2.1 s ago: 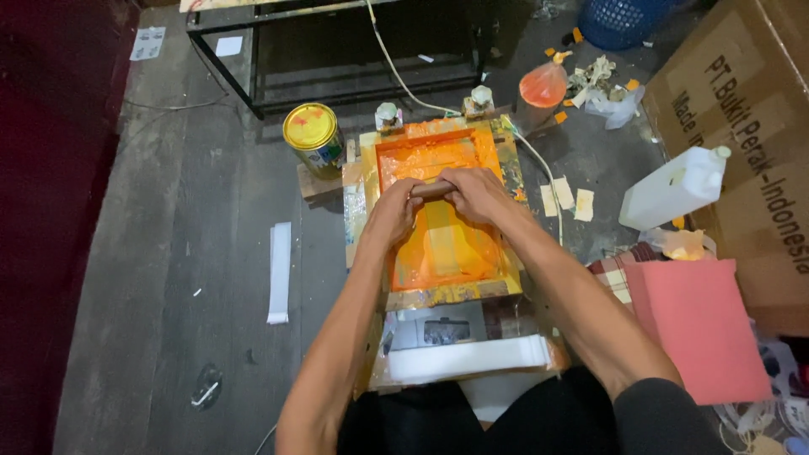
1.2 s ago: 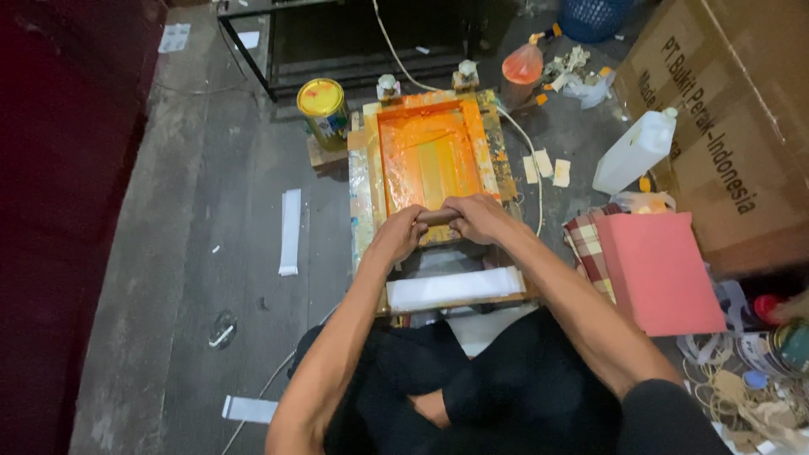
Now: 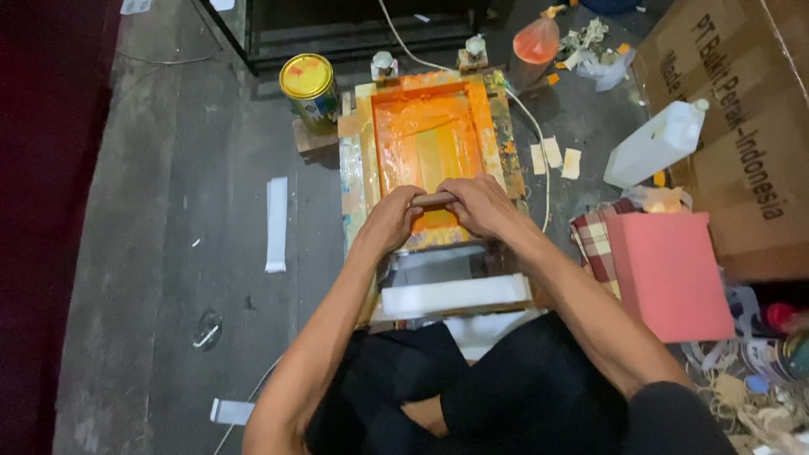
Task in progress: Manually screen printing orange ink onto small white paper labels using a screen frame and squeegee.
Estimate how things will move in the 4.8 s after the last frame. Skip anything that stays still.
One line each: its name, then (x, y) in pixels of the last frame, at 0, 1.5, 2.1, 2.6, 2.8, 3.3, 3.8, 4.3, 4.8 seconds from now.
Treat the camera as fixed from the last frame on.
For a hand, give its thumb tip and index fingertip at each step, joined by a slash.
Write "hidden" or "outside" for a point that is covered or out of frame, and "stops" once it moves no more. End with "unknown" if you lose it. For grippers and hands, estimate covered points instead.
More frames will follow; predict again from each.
wooden squeegee: (432, 200) (521, 223) (530, 226) (538, 265) stops
wooden screen frame with orange ink: (431, 152) (432, 158) (435, 159) (438, 157) (441, 158) (437, 149) (433, 134) (429, 108) (427, 102)
white paper label strip: hidden hidden hidden hidden hidden hidden (445, 246) (445, 246) (437, 209)
left hand: (419, 207)/(425, 194) (398, 218)/(374, 197) (418, 253)/(374, 199) (414, 248)/(384, 202) (413, 246)/(386, 201) (402, 230)/(358, 185) (362, 205)/(331, 176) (428, 234)/(427, 217) (439, 224)/(436, 221)
right hand: (451, 198)/(455, 200) (493, 204)/(511, 188) (501, 205)/(511, 219) (482, 245)/(532, 186) (493, 245)/(533, 185) (493, 225)/(538, 170) (497, 191)/(556, 144) (493, 141)/(558, 102) (497, 121)/(560, 82)

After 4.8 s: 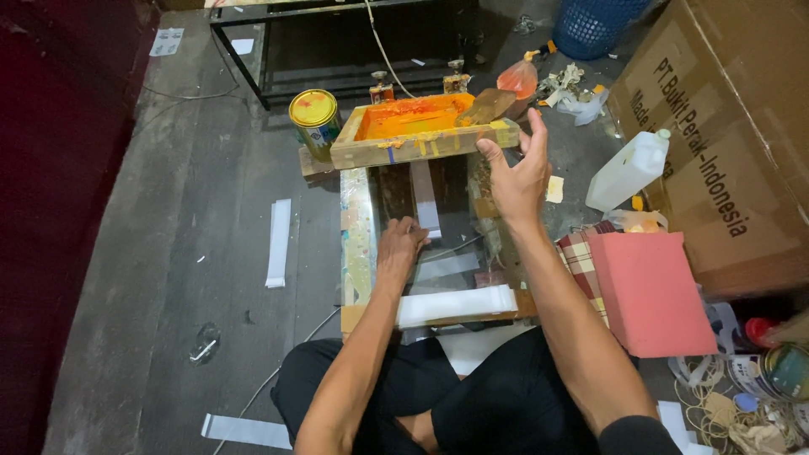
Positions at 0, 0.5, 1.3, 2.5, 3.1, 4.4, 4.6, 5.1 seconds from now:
wooden screen frame with orange ink: (420, 126) (419, 136) (427, 177) (413, 186) stops
white paper label strip: (425, 200) (428, 221) (446, 273) (255, 234) (263, 236) (270, 248) stops
left hand: (430, 239)/(427, 236) (423, 252)/(430, 251) (412, 227)/(420, 219) (244, 280)/(245, 275) (287, 276)/(268, 266) (407, 330)/(402, 288) (401, 328)/(405, 298) (401, 324)/(392, 285)
right hand: (479, 139)/(532, 108) (477, 161)/(523, 129) (480, 254)/(500, 241) (291, 251)/(288, 249) (295, 261)/(297, 256) (443, 291)/(435, 276) (449, 327)/(441, 292) (456, 323)/(455, 282)

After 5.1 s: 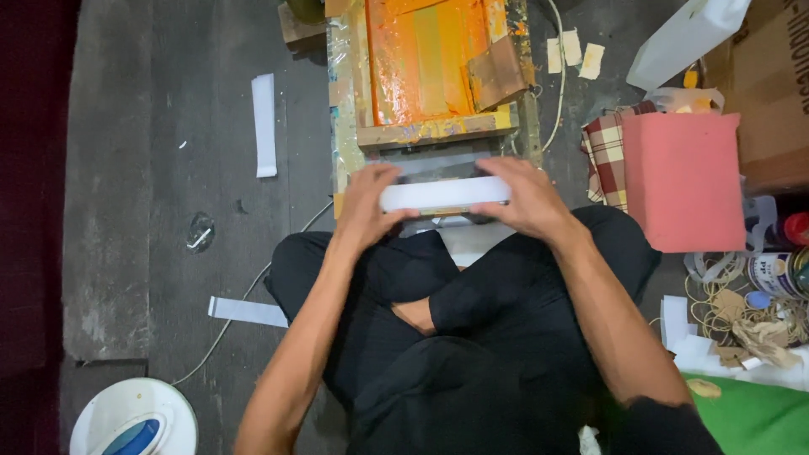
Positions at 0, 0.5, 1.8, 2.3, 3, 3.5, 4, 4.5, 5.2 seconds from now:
wooden screen frame with orange ink: (430, 53) (430, 53) (423, 32) outside outside outside outside outside outside
white paper label strip: hidden (449, 195) (461, 161) (433, 131) (429, 104) (434, 85) (436, 71) (435, 69) (430, 65)
left hand: (415, 214)/(404, 170) (391, 201)/(382, 189) (414, 125)/(401, 117) (403, 57)/(385, 44) (396, 37)/(380, 26) (397, 8)/outside outside outside outside
right hand: (476, 212)/(477, 166) (510, 185)/(514, 172) (524, 161)/(522, 147) (486, 155)/(488, 148) (438, 158)/(446, 133) (434, 153)/(439, 120) (441, 149)/(441, 117) stops

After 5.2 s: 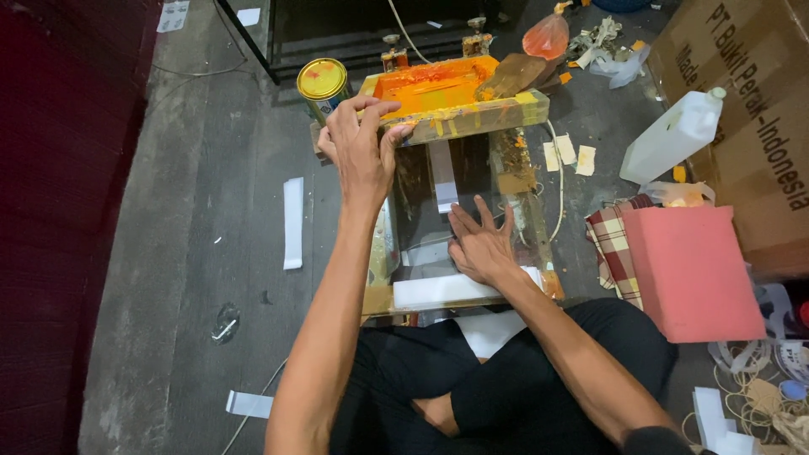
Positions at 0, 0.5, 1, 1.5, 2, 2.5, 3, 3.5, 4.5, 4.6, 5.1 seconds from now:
wooden squeegee: (512, 77) (512, 77) (512, 77) (512, 77) (512, 77) (512, 77) (512, 77) (512, 77) (512, 77) (512, 77) (448, 114)
wooden screen frame with orange ink: (442, 96) (443, 92) (444, 92) (445, 93) (444, 92) (445, 91) (447, 92) (442, 133) (444, 149) (443, 151) (443, 143)
white paper label strip: (442, 174) (443, 173) (443, 173) (444, 173) (443, 172) (444, 171) (443, 172) (447, 208) hidden hidden hidden
left hand: (407, 121)/(398, 106) (408, 120)/(397, 105) (409, 120)/(398, 105) (408, 120)/(399, 105) (407, 119)/(396, 105) (408, 119)/(397, 104) (408, 119)/(399, 104) (419, 192)/(413, 181) (425, 240)/(423, 225) (426, 226)/(418, 214) (433, 157)/(422, 115)
right hand: (453, 244)/(453, 217) (453, 243)/(453, 216) (452, 242)/(452, 215) (451, 242)/(453, 215) (452, 240)/(452, 214) (452, 239)/(452, 212) (454, 239)/(453, 212) (460, 271)/(454, 249) (475, 247)/(468, 237) (497, 213)/(500, 201) (462, 154)/(467, 143)

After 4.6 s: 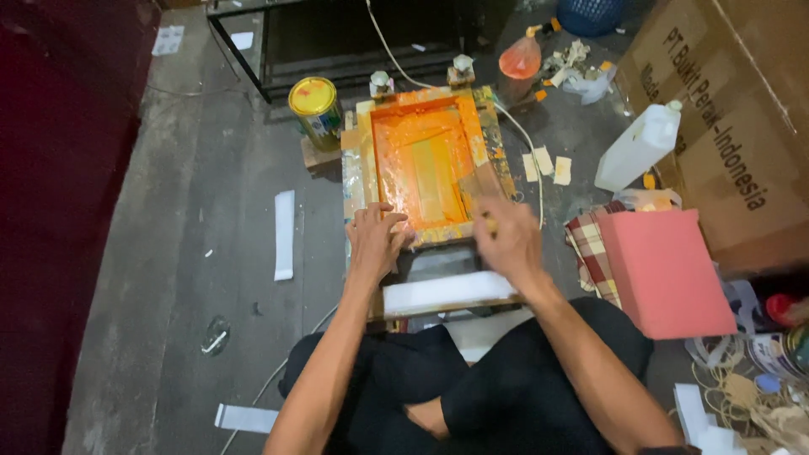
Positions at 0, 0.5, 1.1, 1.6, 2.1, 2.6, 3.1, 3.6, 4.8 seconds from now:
wooden squeegee: (482, 187) (414, 73) (398, 90) (422, 225) (404, 228) (405, 225) (422, 176) (404, 67) (428, 202)
left hand: (411, 235)/(404, 224) (416, 170)/(405, 131) (407, 167)/(418, 152) (414, 217)/(426, 206) (421, 222)/(428, 211) (418, 223)/(425, 213) (420, 221)/(429, 213) (411, 142)/(420, 133) (414, 226)/(425, 214)
right hand: (478, 220)/(479, 209) (443, 166)/(447, 157) (435, 159)/(433, 160) (444, 217)/(447, 216) (444, 219)/(448, 218) (447, 222)/(452, 226) (450, 226)/(458, 227) (437, 136)/(439, 137) (447, 222)/(443, 212)

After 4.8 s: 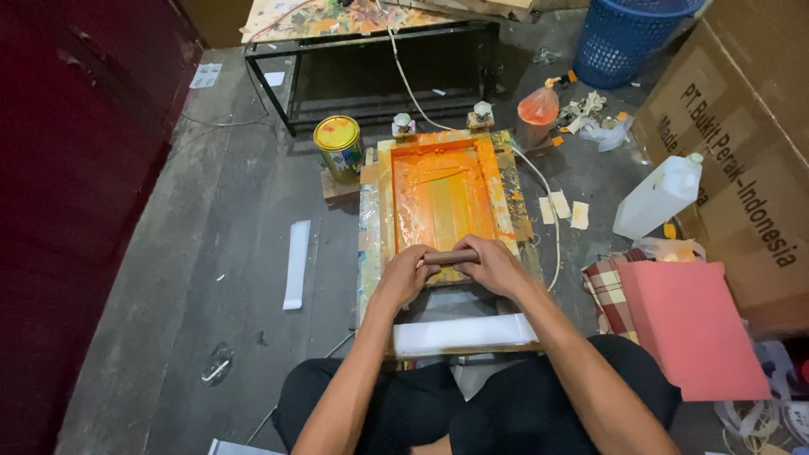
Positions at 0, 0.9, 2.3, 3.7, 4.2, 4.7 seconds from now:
wooden squeegee: (449, 258) (438, 195) (438, 191) (443, 254) (436, 169) (439, 202)
left hand: (426, 269)/(437, 257) (415, 202)/(431, 191) (416, 201)/(428, 186) (424, 264)/(428, 257) (416, 178)/(424, 171) (415, 212)/(425, 204)
right hand: (459, 267)/(456, 256) (452, 198)/(439, 191) (453, 194)/(440, 188) (460, 265)/(455, 242) (447, 178)/(445, 165) (450, 210)/(448, 197)

